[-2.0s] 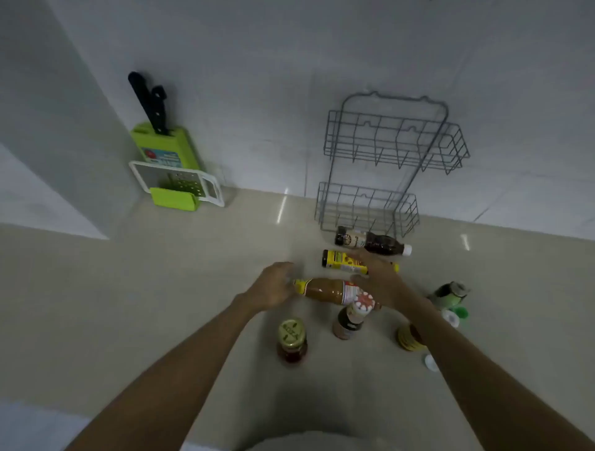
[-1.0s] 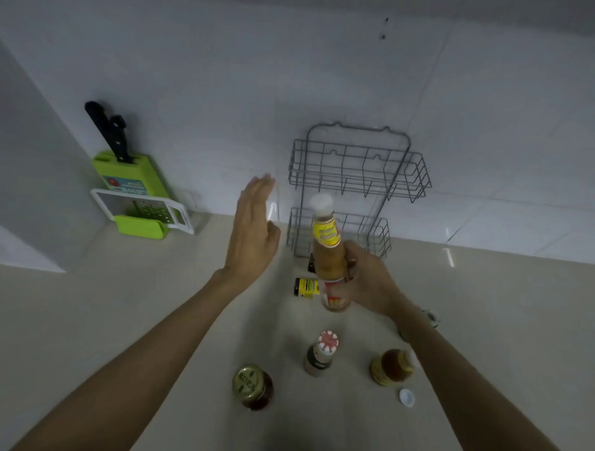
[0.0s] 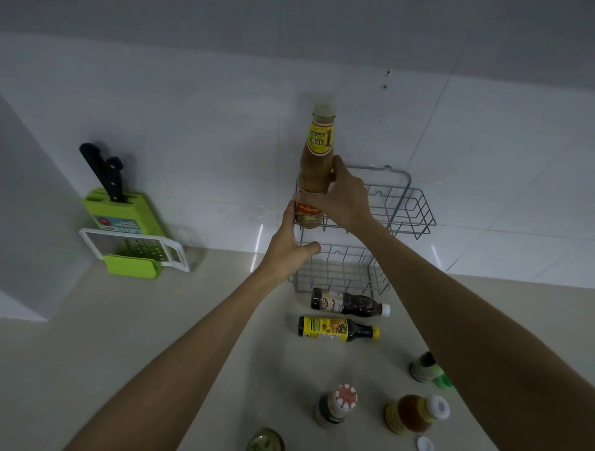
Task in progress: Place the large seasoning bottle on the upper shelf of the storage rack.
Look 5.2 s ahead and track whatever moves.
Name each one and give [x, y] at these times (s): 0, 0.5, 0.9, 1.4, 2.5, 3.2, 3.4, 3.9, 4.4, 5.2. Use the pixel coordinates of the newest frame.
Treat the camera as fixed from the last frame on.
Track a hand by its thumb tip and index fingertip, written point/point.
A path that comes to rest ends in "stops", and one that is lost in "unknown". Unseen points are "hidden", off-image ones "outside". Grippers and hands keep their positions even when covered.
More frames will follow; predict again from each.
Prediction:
dark sauce bottle with white cap: [349, 303] [349, 303] [349, 299] [358, 285] [349, 182] stops
Maggi bottle with yellow label and cap: [337, 329] [337, 329] [337, 329] [337, 329] [337, 329] [330, 326] [334, 307] [366, 242] [382, 183] [375, 191]
left hand: [320, 248]/[295, 199] [304, 274]/[286, 240] [321, 316]/[321, 290] [335, 309]/[332, 283] [322, 216]/[304, 178] [301, 312]/[293, 283] [321, 337]/[315, 298] [353, 289]/[358, 268] [332, 232]/[305, 177] [221, 423]/[253, 377]
right hand: [294, 194]/[321, 171] [355, 267]/[352, 260] [361, 316]/[365, 297] [378, 287]/[374, 261] [336, 189]/[354, 164] [342, 335]/[336, 315] [342, 316]/[340, 299] [370, 257]/[377, 222] [375, 191]/[394, 165] [266, 425]/[270, 396]

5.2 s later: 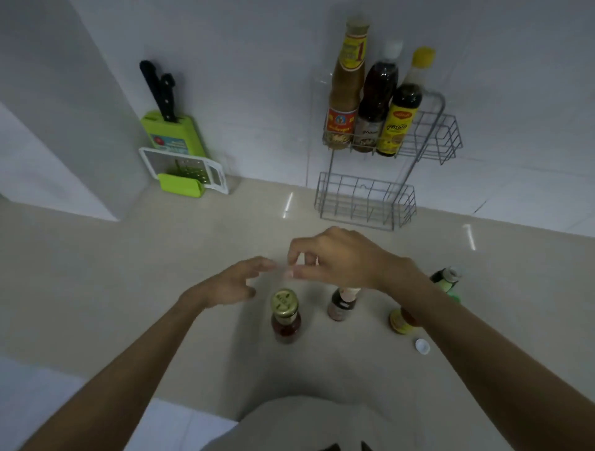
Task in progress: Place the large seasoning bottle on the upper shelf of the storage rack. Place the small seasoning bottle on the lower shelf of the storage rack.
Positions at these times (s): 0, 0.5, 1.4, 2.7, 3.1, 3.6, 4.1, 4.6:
red sauce bottle with gold cap: [286, 315] [285, 316] [277, 319] [326, 203] [350, 176] [338, 182] [329, 186] [328, 185]
left hand: [251, 293]/[278, 266] [299, 328]/[302, 316] [287, 340]/[298, 327] [321, 254]/[313, 222] [318, 223]/[305, 196] [327, 217]/[318, 197] [322, 226]/[308, 202] [357, 315]/[362, 299]
right hand: [286, 272]/[291, 261] [290, 298]/[283, 281] [299, 274]/[305, 252] [319, 189]/[327, 178] [336, 181]/[352, 169] [328, 184]/[340, 177] [322, 189]/[337, 176] [344, 277]/[357, 270]

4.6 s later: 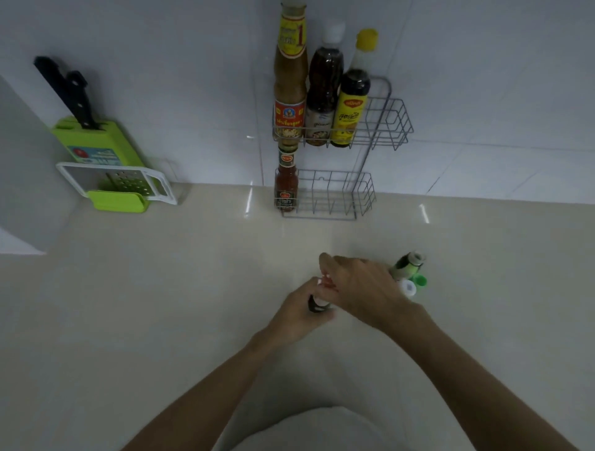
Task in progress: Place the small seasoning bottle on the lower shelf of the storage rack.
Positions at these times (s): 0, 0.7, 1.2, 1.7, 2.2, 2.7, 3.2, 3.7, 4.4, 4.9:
small dark sauce bottle with red and white cap: [320, 298] [312, 330] [309, 341] [308, 334] [319, 229] [333, 182] [312, 179] stops
orange chili sauce bottle with yellow label: [406, 290] [406, 290] [406, 290] [406, 290] [406, 290] [406, 290] [406, 290] [406, 290] [389, 302] [388, 299]
white bottle cap: [399, 331] [399, 331] [399, 331] [399, 331] [399, 331] [399, 331] [399, 331] [399, 331] [405, 298] [411, 266]
left hand: [335, 316]/[338, 298] [326, 344]/[330, 341] [329, 356]/[337, 352] [332, 337]/[331, 334] [320, 284]/[313, 253] [297, 219]/[272, 183] [290, 202]/[282, 166] [292, 204]/[284, 170] [394, 325]/[388, 280] [408, 317]/[395, 294]
right hand: [317, 281]/[329, 270] [342, 290]/[318, 273] [346, 304]/[337, 286] [331, 271]/[351, 273] [335, 168]/[356, 186] [324, 188]/[331, 179] [307, 175]/[316, 162] [328, 187]/[332, 161] [398, 344]/[391, 325] [418, 268]/[413, 263]

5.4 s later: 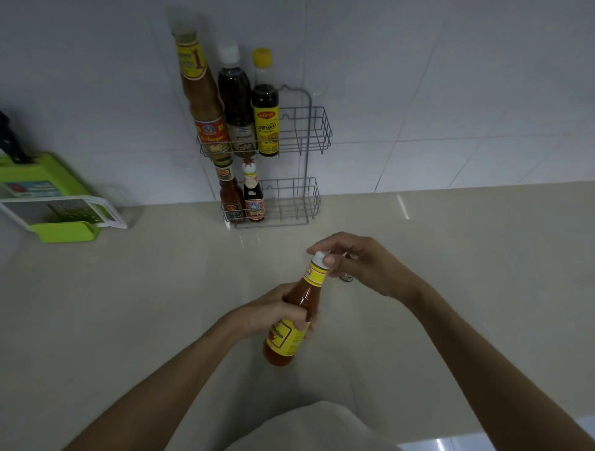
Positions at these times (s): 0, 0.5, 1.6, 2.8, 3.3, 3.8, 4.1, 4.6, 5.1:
orange chili sauce bottle with yellow label: [295, 312] [279, 317] [293, 186] [273, 192] stops
white bottle cap: [321, 259] hidden [314, 178] [272, 167] stops
small dark bottle with green label: [346, 276] [346, 276] [346, 276] [346, 276] [351, 256] [312, 256] [310, 261] [302, 245] [299, 225]
green bottle cap: hidden hidden hidden [367, 268] [379, 248] [331, 237] [332, 250] [324, 225] [316, 202]
left hand: [303, 328]/[316, 315] [288, 337]/[304, 321] [253, 222]/[222, 197] [312, 269]/[300, 237] [356, 272]/[351, 258] [315, 277]/[318, 264] [313, 282]/[313, 268] [302, 264]/[295, 234] [306, 259]/[294, 231]
right hand: [324, 257]/[315, 251] [298, 259]/[315, 256] [285, 196]/[294, 176] [371, 282]/[363, 258] [371, 261]/[376, 240] [327, 242]/[333, 236] [334, 218]/[338, 241] [320, 229]/[325, 237] [302, 221]/[312, 207]

